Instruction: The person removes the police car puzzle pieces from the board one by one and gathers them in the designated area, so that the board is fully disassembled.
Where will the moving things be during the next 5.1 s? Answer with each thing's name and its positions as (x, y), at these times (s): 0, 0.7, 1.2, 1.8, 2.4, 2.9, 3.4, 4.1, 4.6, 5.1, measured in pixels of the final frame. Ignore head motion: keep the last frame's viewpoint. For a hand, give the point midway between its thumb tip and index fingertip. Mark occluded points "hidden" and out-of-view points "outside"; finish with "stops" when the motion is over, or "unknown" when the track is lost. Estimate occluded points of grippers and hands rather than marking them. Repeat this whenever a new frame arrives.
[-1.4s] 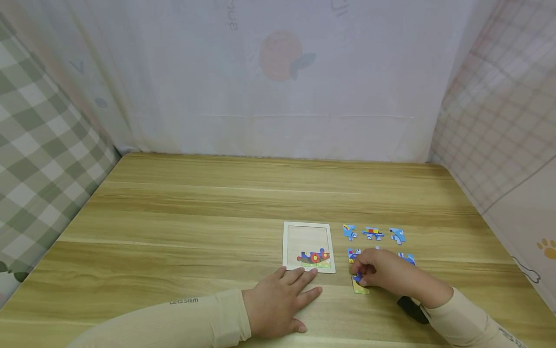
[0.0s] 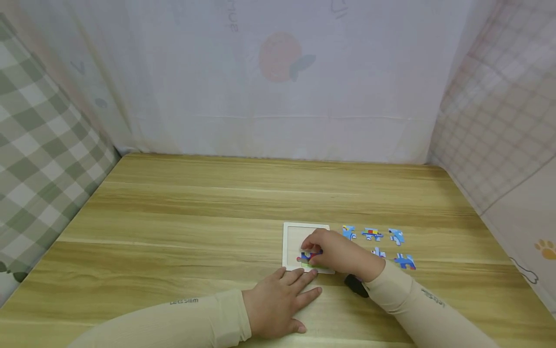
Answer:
puzzle piece with orange light and red tab: (306, 259) (305, 259) (304, 259) (306, 259) (306, 256) (311, 250) (336, 245) (370, 260) (381, 275) (386, 286)
right hand: (313, 260) (312, 264) (313, 263) (314, 264) (311, 258) (318, 252) (341, 244) (374, 259) (387, 274) (393, 286)

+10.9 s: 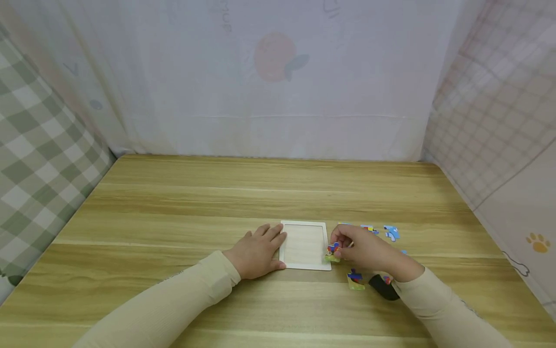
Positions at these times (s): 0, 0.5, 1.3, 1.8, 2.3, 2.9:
red, blue and green corner puzzle piece: (333, 252) (359, 252) (400, 269) (410, 280) stops
right hand: (341, 253) (366, 251) (408, 265) (417, 277) (414, 280) (413, 280)

